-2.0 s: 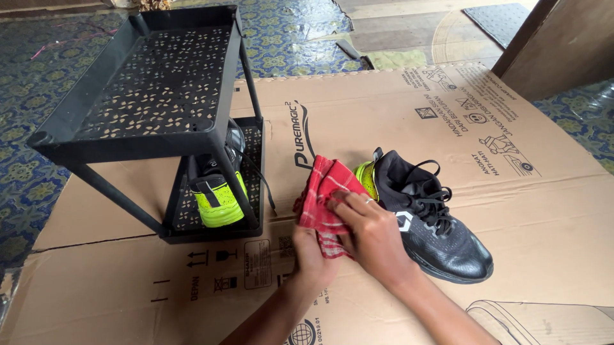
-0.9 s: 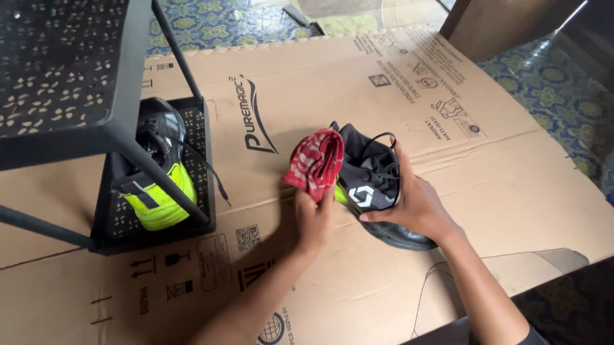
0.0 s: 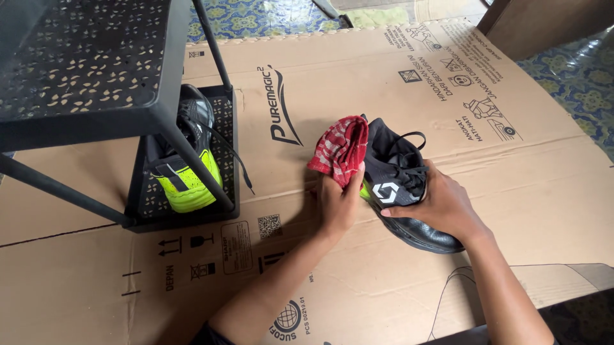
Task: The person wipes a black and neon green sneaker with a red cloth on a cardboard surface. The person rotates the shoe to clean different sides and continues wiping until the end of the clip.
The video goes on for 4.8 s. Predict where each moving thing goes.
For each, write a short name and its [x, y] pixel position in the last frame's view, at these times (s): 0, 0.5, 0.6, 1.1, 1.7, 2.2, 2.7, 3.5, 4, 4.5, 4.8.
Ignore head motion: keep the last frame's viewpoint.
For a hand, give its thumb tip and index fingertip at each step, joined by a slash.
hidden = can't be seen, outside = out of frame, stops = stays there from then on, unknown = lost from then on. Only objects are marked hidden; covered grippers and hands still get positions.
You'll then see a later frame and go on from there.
red checked cloth: [341, 150] [377, 171] [385, 176] [346, 131] [365, 164] [343, 144] [377, 194] [342, 126] [356, 146] [386, 186] [373, 148]
left hand: [362, 166]/[361, 175] [386, 196]/[381, 183] [392, 202]/[381, 161] [366, 147]/[363, 144] [389, 184]/[388, 168] [367, 155]/[365, 168] [402, 219]/[399, 221] [361, 137]/[361, 131] [377, 158]/[377, 162] [397, 211]/[398, 197] [383, 163]/[383, 170]
right hand: [383, 215]/[413, 163] [393, 209]/[419, 178] [395, 209]/[418, 180] [392, 209]/[410, 176] [394, 206]/[410, 179] [392, 207]/[412, 166] [399, 203]/[412, 163] [392, 198]/[413, 166] [393, 216]/[412, 180] [399, 218]/[412, 180] [397, 215]/[412, 189]

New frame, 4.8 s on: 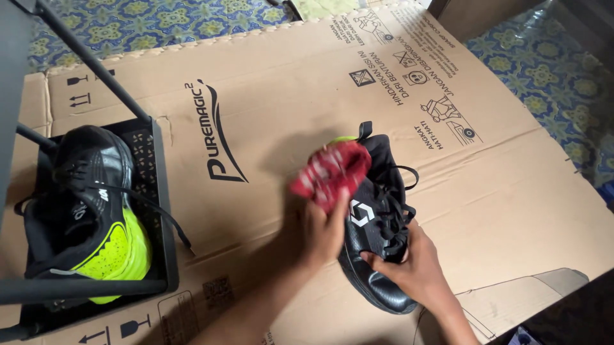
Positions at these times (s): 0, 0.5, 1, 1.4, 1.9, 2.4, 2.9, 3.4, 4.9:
red checked cloth: [333, 173] [326, 170] [355, 227] [336, 156] [335, 163] [349, 214] [339, 130] [348, 203] [344, 179]
left hand: [344, 193]/[346, 197] [352, 186]/[355, 185] [363, 265]/[368, 241] [348, 171]/[350, 165] [354, 185]/[357, 174] [363, 253]/[363, 237] [354, 147]/[359, 142] [369, 234]/[367, 220] [367, 205]/[366, 206]
right hand: [365, 255]/[380, 220] [363, 256]/[380, 222] [361, 255]/[375, 220] [363, 254]/[377, 232] [365, 255]/[381, 220] [366, 256]/[377, 227] [368, 255]/[386, 220] [369, 258]/[383, 228] [366, 252]/[380, 228]

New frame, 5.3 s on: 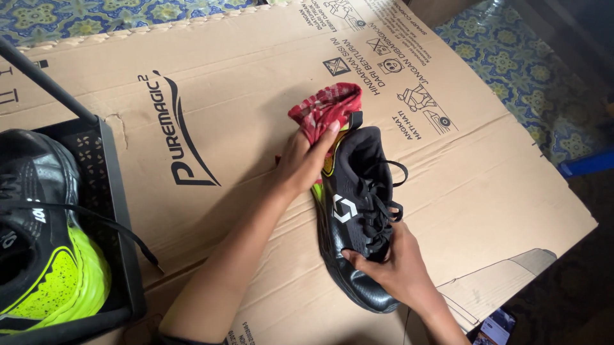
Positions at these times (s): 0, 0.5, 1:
red checked cloth: [324, 110] [308, 164] [316, 198]
left hand: [334, 123]/[337, 118] [334, 194]/[328, 172] [344, 239]/[343, 217]

